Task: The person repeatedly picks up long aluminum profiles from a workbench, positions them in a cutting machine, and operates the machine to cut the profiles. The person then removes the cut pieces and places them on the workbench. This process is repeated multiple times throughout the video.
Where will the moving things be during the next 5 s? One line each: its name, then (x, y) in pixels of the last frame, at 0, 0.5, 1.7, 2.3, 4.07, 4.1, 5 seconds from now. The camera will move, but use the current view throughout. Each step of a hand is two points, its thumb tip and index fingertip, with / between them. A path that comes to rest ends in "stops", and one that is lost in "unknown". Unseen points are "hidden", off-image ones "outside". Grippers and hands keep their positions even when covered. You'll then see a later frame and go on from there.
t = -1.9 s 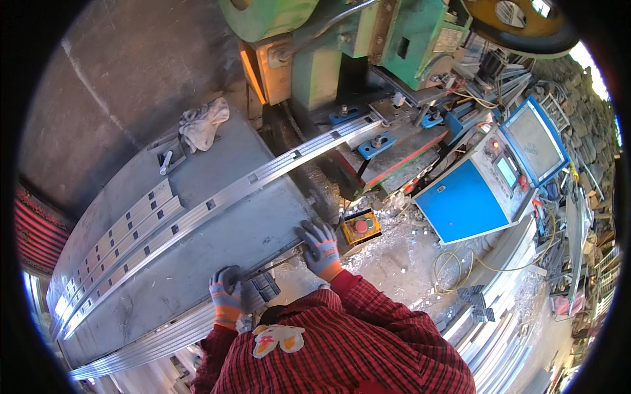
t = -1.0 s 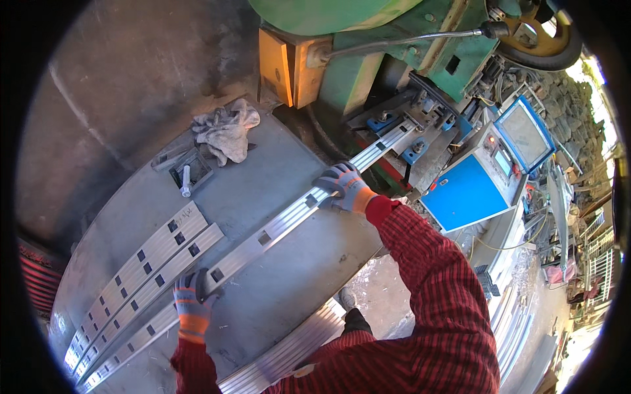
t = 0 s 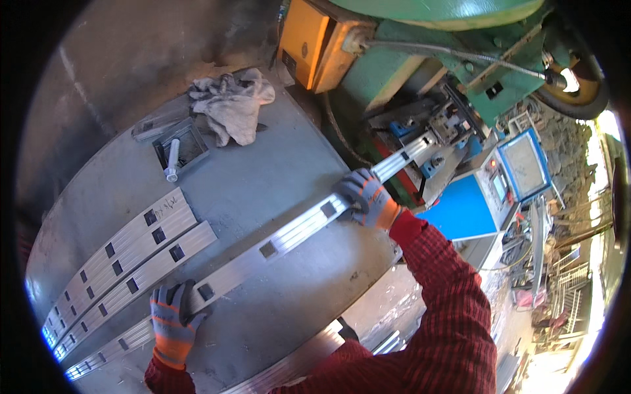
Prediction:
long aluminum profile with square holes: (222, 281) (232, 272) (142, 333) (137, 387) (52, 296) (51, 297) (70, 265)
left hand: (200, 316)/(184, 286) (211, 312)/(188, 280) (191, 373)/(165, 373) (163, 393)/(158, 366) (76, 343)/(72, 333) (83, 343)/(79, 334) (128, 348)/(115, 339)
right hand: (340, 219)/(334, 190) (304, 243)/(296, 213) (349, 206)/(337, 175) (404, 195)/(395, 157) (134, 220)/(123, 184) (131, 211)/(120, 179) (183, 183)/(173, 153)

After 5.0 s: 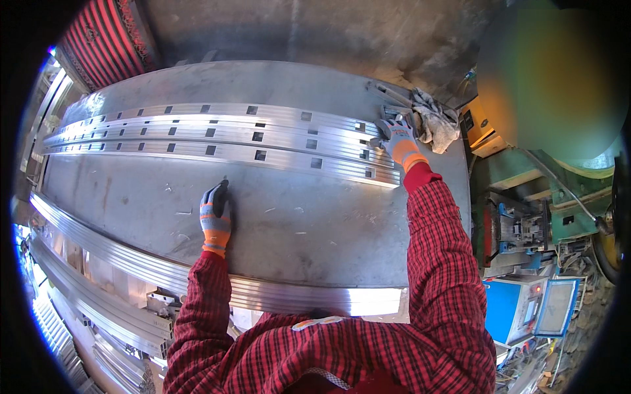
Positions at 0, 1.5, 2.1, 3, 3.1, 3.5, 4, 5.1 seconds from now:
long aluminum profile with square holes: (227, 109) (189, 114) (269, 113) stops
long plain ribbed aluminum profile: hidden hidden (164, 268) (204, 273) (203, 271) (198, 273) (172, 277) (188, 242)
left hand: (225, 201)/(225, 185) (233, 192)/(228, 180) (177, 265)/(160, 270) (159, 265)/(172, 262) (159, 263)/(171, 260) (161, 272)/(175, 278) (166, 284)/(172, 276) (205, 238)/(216, 237)
right hand: (377, 143)/(382, 120) (389, 140)/(394, 139) (406, 184)/(409, 175) (416, 303)/(418, 297) (403, 304)/(404, 300) (401, 303)/(398, 305) (426, 297)/(427, 292) (456, 258)/(455, 250)

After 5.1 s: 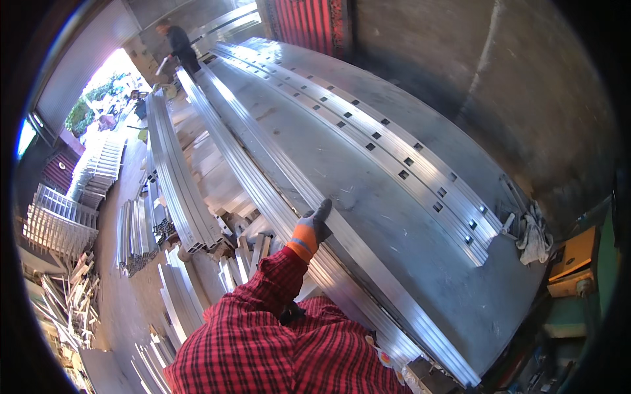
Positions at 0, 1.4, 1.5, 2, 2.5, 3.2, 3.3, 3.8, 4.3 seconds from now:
long plain ribbed aluminum profile: (308, 192) (370, 220) (370, 220) (417, 258) (422, 241) (438, 237) (439, 237) (434, 245) (418, 249)
left hand: (323, 199)/(329, 207) (336, 189)/(336, 175) (341, 184)/(344, 185) (395, 246)/(401, 250) (309, 167)/(332, 142) (323, 141)/(339, 127) (323, 134)/(345, 126) (311, 142)/(333, 130) (305, 157)/(323, 147)
right hand: (479, 360)/(483, 355) (499, 388)/(502, 382) (501, 389)/(506, 383) (438, 300)/(455, 287) (477, 319)/(492, 305) (489, 324)/(503, 308) (492, 324)/(506, 308) (489, 326)/(503, 310) (483, 329)/(495, 311)

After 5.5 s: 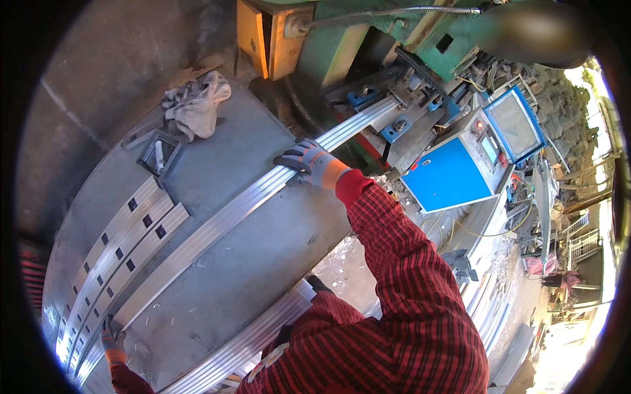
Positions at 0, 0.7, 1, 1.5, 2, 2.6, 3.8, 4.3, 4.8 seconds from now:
long plain ribbed aluminum profile: (175, 264) (175, 289) (170, 266) (158, 266) (208, 215) (218, 216) (249, 208) (326, 156) (317, 151)
left hand: (120, 336)/(110, 318) (127, 348)/(113, 327) (119, 344)/(107, 326) (152, 330)/(133, 310) (164, 310)/(148, 289) (197, 269)/(185, 242) (212, 246)/(189, 216) (254, 182)/(253, 156) (240, 184)/(241, 163)
right hand: (296, 176)/(277, 159) (288, 202)/(269, 171) (231, 239)/(224, 211) (242, 241)/(232, 214) (282, 207)/(271, 181) (310, 180)/(301, 150) (340, 245)/(335, 230) (416, 209)/(416, 202) (403, 198)/(403, 192)

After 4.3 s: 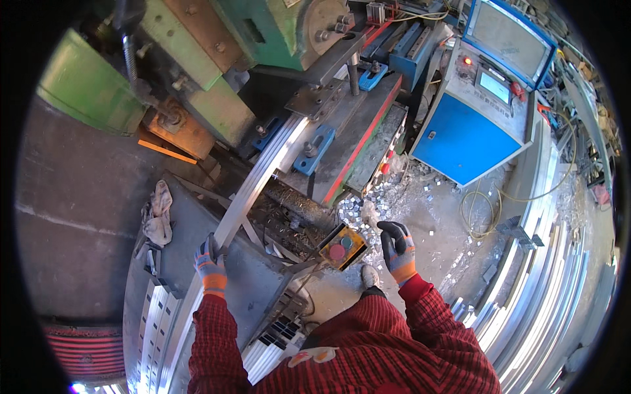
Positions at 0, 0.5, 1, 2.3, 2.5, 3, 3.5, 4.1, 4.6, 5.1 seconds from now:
long plain ribbed aluminum profile: (219, 241) (233, 223) (235, 216) (256, 178) (255, 177) (231, 226) (212, 254) stops
left hand: (220, 254)/(209, 236) (211, 259)/(204, 244) (211, 263)/(201, 256) (223, 260)/(211, 252) (221, 259)/(210, 248) (225, 247)/(206, 235) (267, 299)/(249, 286) (267, 302)/(260, 292) stops
right hand: (384, 235)/(381, 226) (374, 220)/(372, 211) (338, 188)/(347, 173) (232, 241)/(224, 228) (232, 241)/(224, 224) (323, 199)/(318, 186) (361, 244)/(370, 238) (348, 227)/(358, 219) (378, 224)/(378, 223) (382, 286)/(388, 286)

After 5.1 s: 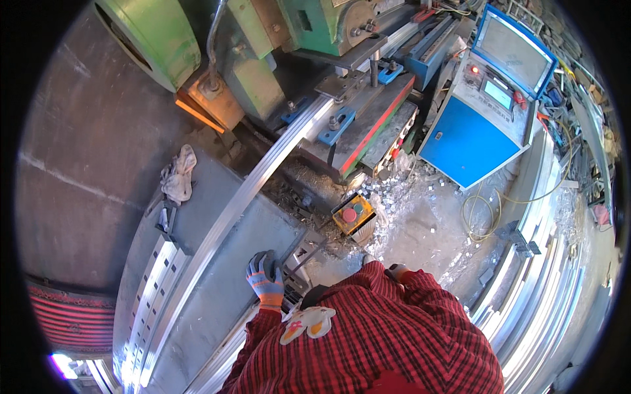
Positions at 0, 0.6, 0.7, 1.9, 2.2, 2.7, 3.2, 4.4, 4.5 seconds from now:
left hand: (277, 267)/(269, 253) (281, 266)/(270, 253) (281, 266)/(270, 253) (289, 260)/(278, 247) (286, 262)/(276, 251) stops
right hand: (383, 270)/(388, 271) (379, 260)/(385, 260) (380, 260)/(385, 260) (392, 259)/(395, 257) (387, 256)/(390, 258) (381, 261)/(385, 260) (380, 260)/(385, 260) (371, 203)/(373, 198) (364, 204)/(368, 198)

